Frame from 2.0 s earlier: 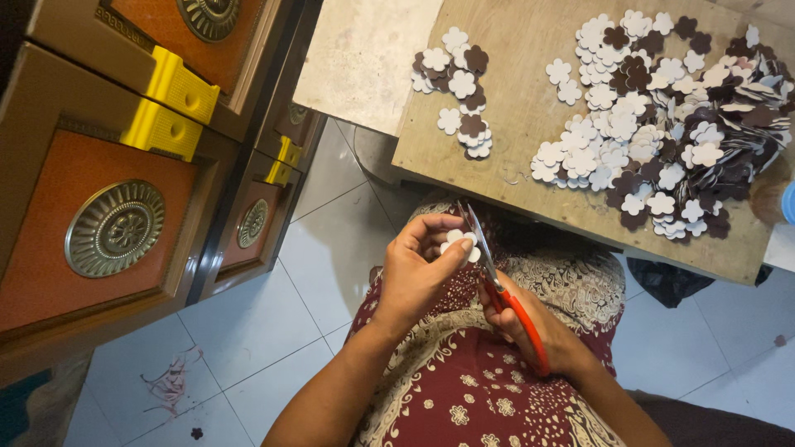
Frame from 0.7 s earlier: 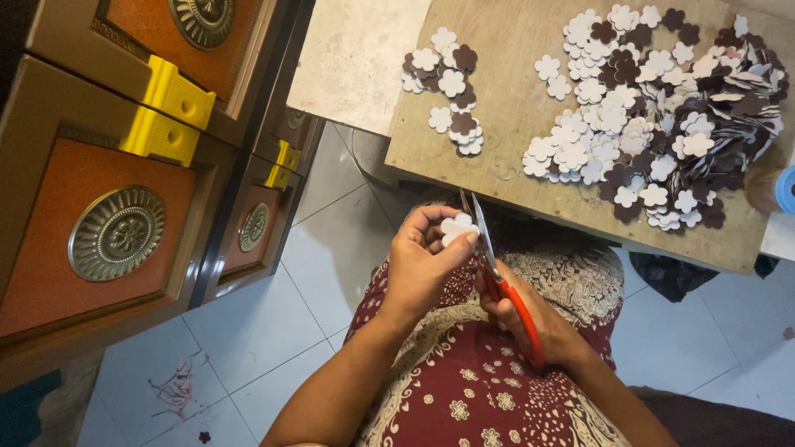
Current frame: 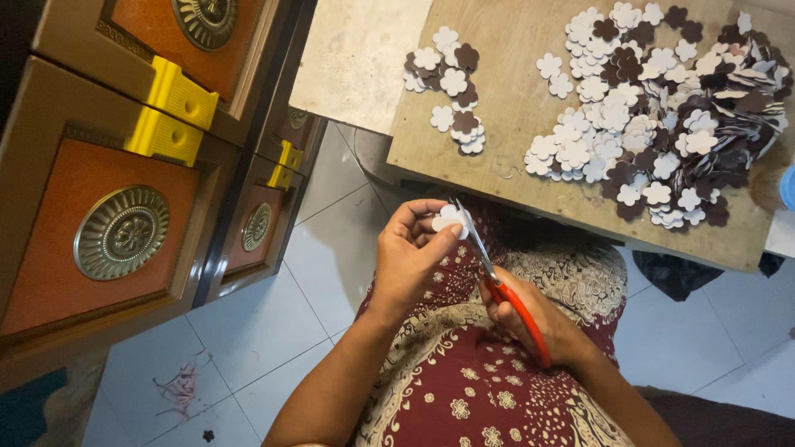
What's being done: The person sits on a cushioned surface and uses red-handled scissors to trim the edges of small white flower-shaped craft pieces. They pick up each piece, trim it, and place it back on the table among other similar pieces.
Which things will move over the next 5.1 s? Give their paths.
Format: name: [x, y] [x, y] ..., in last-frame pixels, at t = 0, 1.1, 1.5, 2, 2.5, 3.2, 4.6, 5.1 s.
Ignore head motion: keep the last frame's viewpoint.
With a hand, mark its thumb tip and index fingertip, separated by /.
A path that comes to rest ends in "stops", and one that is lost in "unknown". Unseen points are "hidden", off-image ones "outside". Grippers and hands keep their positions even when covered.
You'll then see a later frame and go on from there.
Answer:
white flower-shaped craft piece: [452, 222] [458, 226] [457, 228] [456, 226] [456, 224] [461, 222] [477, 235] [481, 242]
left hand: [455, 228]/[445, 207] [462, 233]/[452, 216] [459, 235]/[451, 219] [458, 233]/[450, 218] [453, 229]/[444, 212] [457, 229]/[450, 203] [474, 231]/[463, 222] [481, 238]/[470, 229]
right hand: [506, 308]/[491, 307] [506, 309]/[478, 293] [503, 308]/[481, 298] [503, 308]/[489, 304] [503, 310]/[492, 306] [507, 307]/[489, 300] [511, 307]/[482, 287] [519, 308]/[476, 287]

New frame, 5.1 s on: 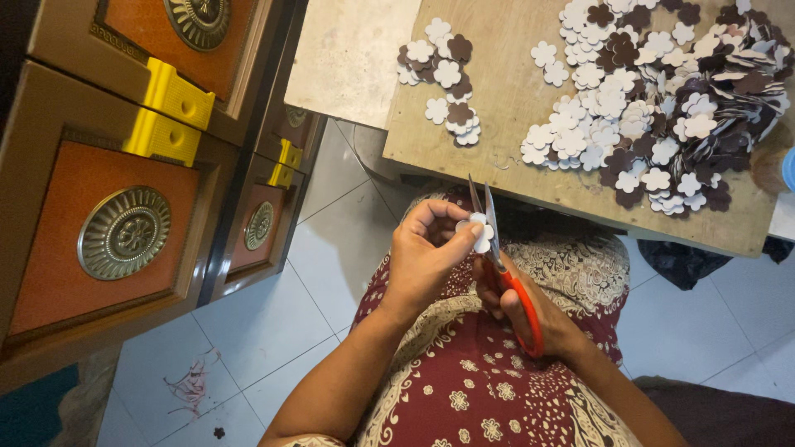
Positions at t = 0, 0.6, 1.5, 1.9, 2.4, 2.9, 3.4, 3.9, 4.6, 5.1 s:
white flower-shaped craft piece: [476, 232] [463, 233] [462, 234] [458, 234] [461, 234] [462, 232] [454, 227] [452, 212] [462, 218] [456, 216]
left hand: [475, 228]/[464, 220] [463, 227]/[454, 214] [465, 226]/[459, 216] [462, 226]/[457, 212] [465, 227]/[457, 212] [465, 225]/[458, 210] [457, 224]/[449, 204] [451, 210]/[439, 189] [469, 223]/[458, 202] [462, 222]/[450, 200]
right hand: [514, 296]/[473, 278] [512, 297]/[482, 292] [505, 295]/[470, 272] [507, 294]/[476, 282] [507, 296]/[473, 275] [510, 299]/[479, 284] [511, 295]/[487, 295] [505, 293]/[486, 292] [508, 294]/[476, 275] [507, 296]/[490, 295]

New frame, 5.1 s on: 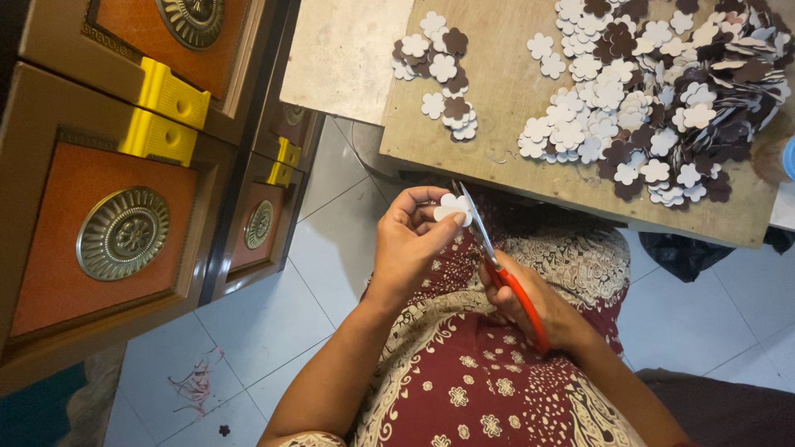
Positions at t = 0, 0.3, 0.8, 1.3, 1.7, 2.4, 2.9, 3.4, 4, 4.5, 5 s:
white flower-shaped craft piece: [453, 211] [450, 207] [447, 210] [478, 217] [485, 223] [473, 222] [472, 227] [463, 228] [453, 225] [438, 216] [445, 197]
left hand: [458, 217]/[447, 196] [451, 213]/[441, 192] [437, 200]/[429, 183] [471, 222]/[467, 205] [479, 221]/[469, 216] [473, 220]/[469, 208] [471, 222]/[468, 210] [460, 220]/[462, 210] [452, 218]/[448, 200] [438, 211]/[433, 187] [435, 198]/[427, 191]
right hand: [505, 291]/[489, 289] [505, 294]/[494, 293] [502, 299]/[496, 298] [517, 285]/[474, 273] [516, 287]/[472, 269] [511, 286]/[477, 272] [510, 288]/[476, 268] [509, 291]/[482, 281] [508, 295]/[496, 296] [505, 293]/[502, 296] [505, 281]/[483, 281]

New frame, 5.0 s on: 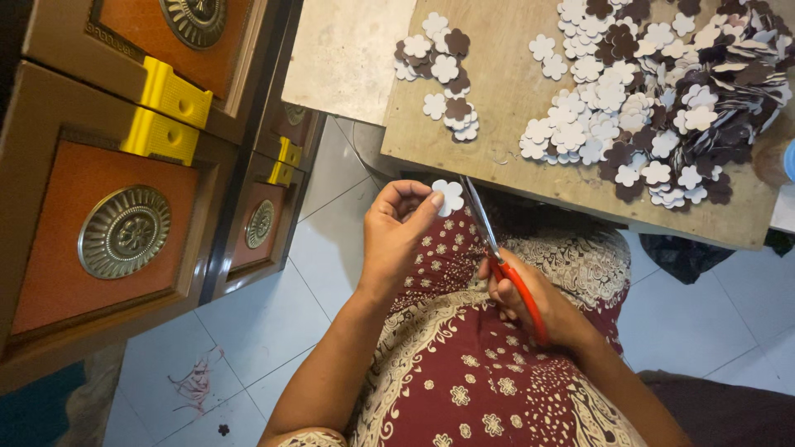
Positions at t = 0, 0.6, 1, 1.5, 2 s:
white flower-shaped craft piece: [446, 197] [455, 211] stops
left hand: [436, 199]/[428, 192] [449, 212]/[438, 192] stops
right hand: [506, 282]/[483, 282] [499, 284]/[477, 277] [501, 288]/[480, 278] [503, 289]/[489, 288] [502, 293]/[495, 293]

